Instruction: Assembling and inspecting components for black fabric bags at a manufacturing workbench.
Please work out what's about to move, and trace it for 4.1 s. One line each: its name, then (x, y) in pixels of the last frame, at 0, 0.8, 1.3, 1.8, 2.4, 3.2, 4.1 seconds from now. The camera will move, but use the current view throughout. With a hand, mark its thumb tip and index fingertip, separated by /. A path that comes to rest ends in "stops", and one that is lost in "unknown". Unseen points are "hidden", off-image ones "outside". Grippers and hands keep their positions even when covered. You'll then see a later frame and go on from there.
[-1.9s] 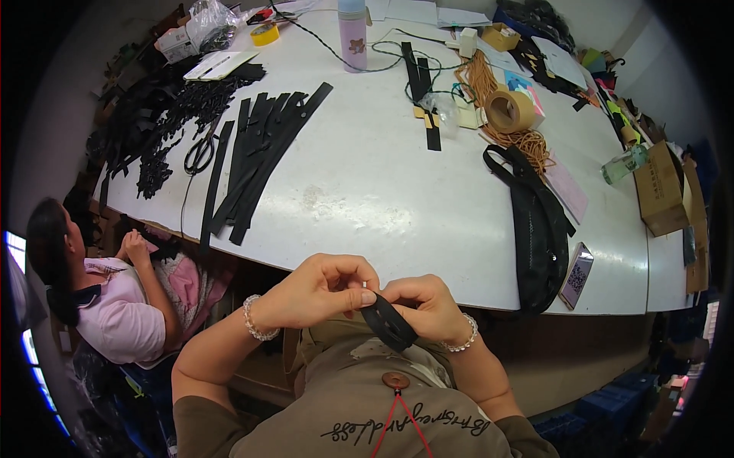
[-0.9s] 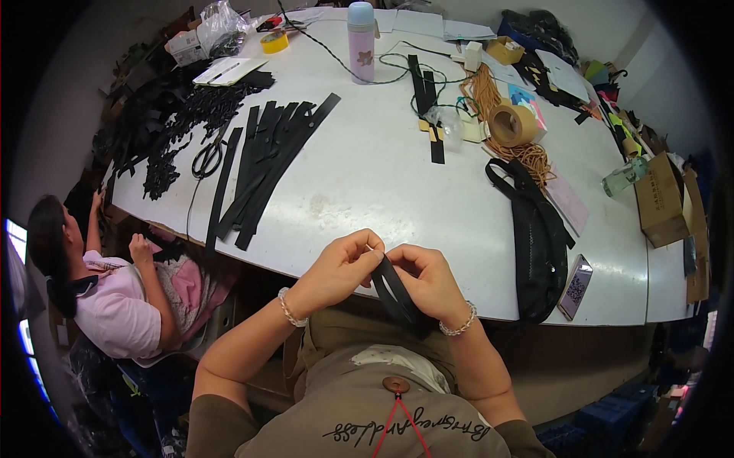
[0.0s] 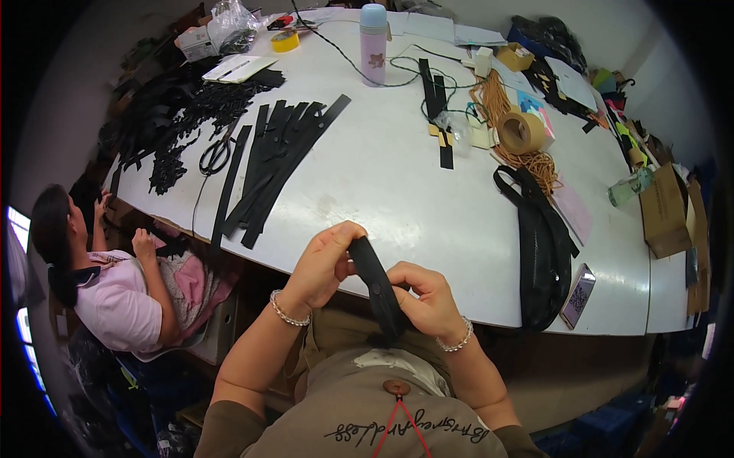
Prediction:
black zipper strip with slider: (380, 291) (388, 291) (407, 277) (406, 296) (406, 285) (405, 292) (403, 306)
left hand: (358, 233)/(365, 240) (396, 267)/(399, 256) (407, 302)/(404, 288) (407, 312)/(406, 301) (410, 288)/(409, 283) (409, 287)/(406, 283) (409, 297)/(406, 289)
right hand: (387, 292)/(380, 291) (396, 299)/(390, 298) (412, 286)/(412, 281) (414, 274)/(410, 271) (415, 275)/(414, 266) (414, 281)/(414, 273) (416, 287)/(416, 279)

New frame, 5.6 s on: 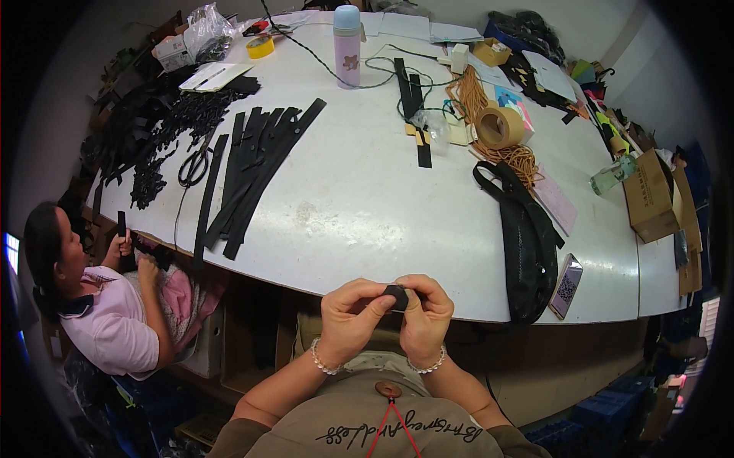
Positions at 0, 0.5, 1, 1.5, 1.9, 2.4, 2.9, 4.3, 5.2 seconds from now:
black zipper strip with slider: (395, 299) (390, 300) (388, 304) (387, 312) (385, 310) (390, 319) (385, 319) (388, 315) (388, 333)
left hand: (391, 300)/(393, 291) (381, 303)/(383, 294) (378, 307)/(380, 298) (382, 315)/(381, 304) (383, 315)/(384, 301) (387, 326)/(382, 318) (381, 317)/(385, 301) (391, 336)/(386, 321) (393, 338)/(386, 328)
right hand: (404, 290)/(402, 284) (400, 304)/(408, 282) (402, 310)/(403, 303) (401, 313)/(403, 306) (401, 313)/(401, 309) (400, 319)/(401, 315) (398, 314)/(400, 307) (400, 328)/(398, 322) (401, 328)/(402, 323)

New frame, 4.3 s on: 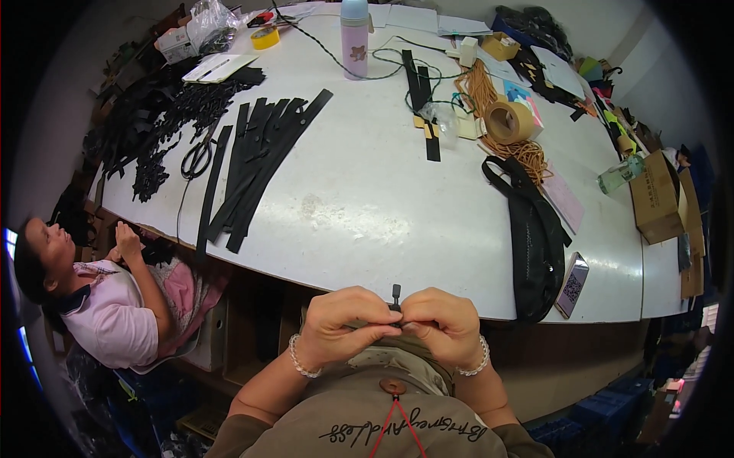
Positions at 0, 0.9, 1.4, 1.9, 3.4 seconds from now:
black zipper strip with slider: (396, 313) (395, 331) (398, 317) (397, 317) (394, 332)
left hand: (398, 334)/(394, 319) (400, 336)/(393, 326) (399, 329)/(394, 318) (400, 334)/(395, 318) (394, 301)/(398, 301)
right hand: (407, 326)/(406, 320) (409, 326)/(410, 321) (408, 322)/(406, 316) (407, 324)/(407, 316) (404, 310)/(412, 315)

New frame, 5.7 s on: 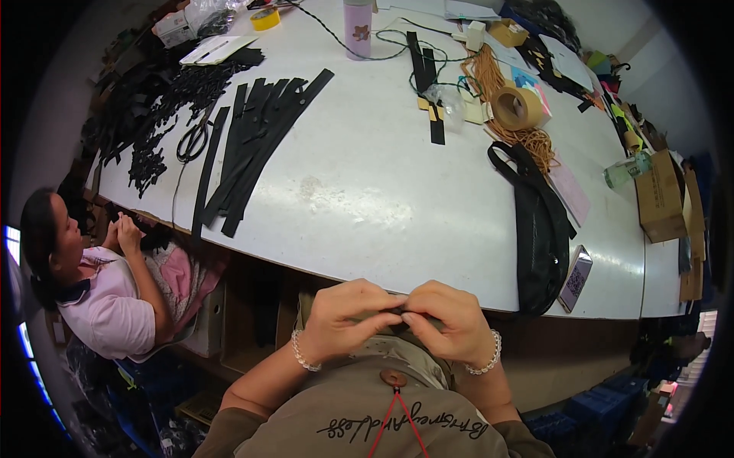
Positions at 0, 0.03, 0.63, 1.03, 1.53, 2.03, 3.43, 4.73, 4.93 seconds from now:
black zipper strip with slider: (398, 313) (396, 312) (373, 317) (379, 316) (378, 323) (381, 323) (385, 320) (376, 315) (373, 312)
left hand: (394, 319)/(398, 303) (392, 316)/(397, 300) (373, 290)/(380, 287) (376, 288)/(389, 286) (378, 306)/(381, 291) (383, 317)/(385, 302) (383, 320)/(381, 307) (381, 309)/(372, 300) (376, 299)/(372, 289)
right hand: (411, 315)/(410, 309) (409, 314)/(409, 309) (387, 304)/(393, 311) (390, 300)/(395, 311) (396, 308)/(402, 313) (403, 319)/(415, 323) (398, 312)/(397, 314) (395, 298)/(391, 294) (393, 293)/(390, 290)

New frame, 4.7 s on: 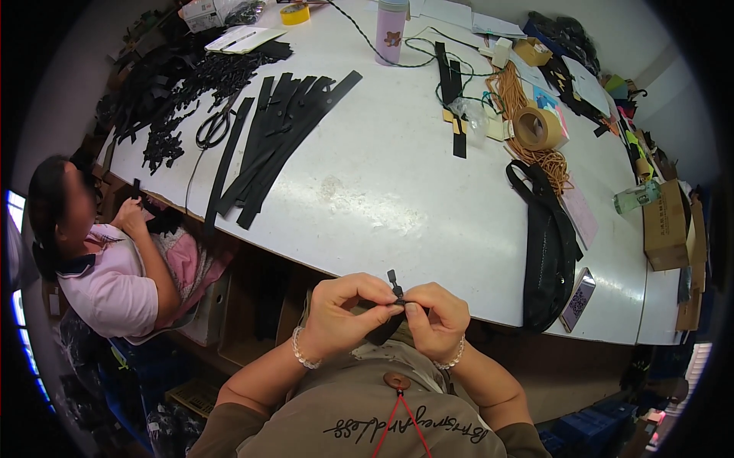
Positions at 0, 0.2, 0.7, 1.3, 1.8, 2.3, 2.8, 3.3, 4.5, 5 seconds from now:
black zipper strip with slider: (390, 318) (387, 316) (390, 314) (393, 303) (395, 305) (381, 306) (373, 303) (381, 307) (383, 311) (382, 316)
left hand: (395, 313)/(388, 304) (391, 303)/(388, 293) (390, 297)/(390, 289) (382, 303)/(384, 301) (384, 303)/(386, 299) (385, 286)/(392, 265) (370, 269)/(387, 259) (378, 276)/(393, 264) (381, 285)/(393, 272) (387, 303)/(386, 291)
right hand: (410, 303)/(407, 299) (408, 298)/(406, 295) (406, 295)/(404, 299) (403, 303)/(405, 298) (406, 303)/(407, 298) (398, 287)/(397, 287) (386, 274)/(385, 288) (393, 284)/(396, 293) (397, 289)/(396, 295) (403, 306)/(405, 304)

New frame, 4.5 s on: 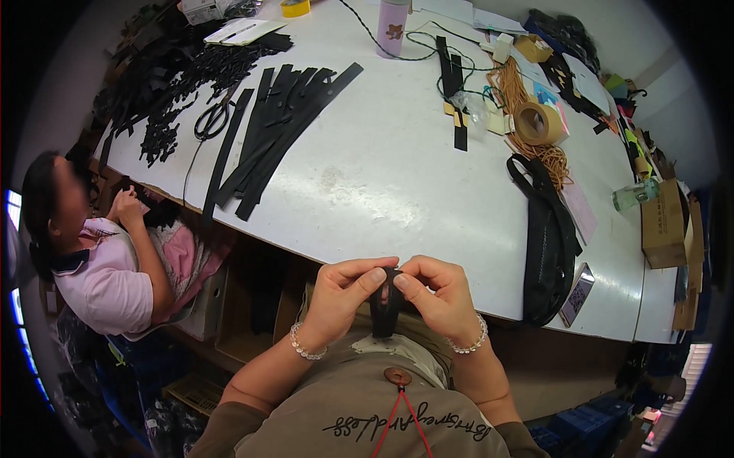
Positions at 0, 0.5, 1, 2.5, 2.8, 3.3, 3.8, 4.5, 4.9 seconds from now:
black zipper strip with slider: (385, 302) (384, 308) (385, 312) (385, 319) (392, 334) (394, 335) (388, 324) (388, 339) (391, 336)
left hand: (382, 276)/(394, 263) (389, 295)/(388, 282) (385, 305)/(382, 297) (384, 324)/(387, 308) (389, 337)/(395, 323) (389, 339)/(395, 324) (387, 326)/(392, 305) (387, 341)/(391, 325) (386, 339)/(390, 325)
right hand: (399, 280)/(398, 286) (406, 298)/(407, 295) (402, 303)/(410, 309) (397, 323)/(407, 326) (395, 334)/(409, 335) (409, 331)/(409, 337) (406, 321)/(406, 317) (400, 337)/(405, 338) (398, 333)/(402, 332)

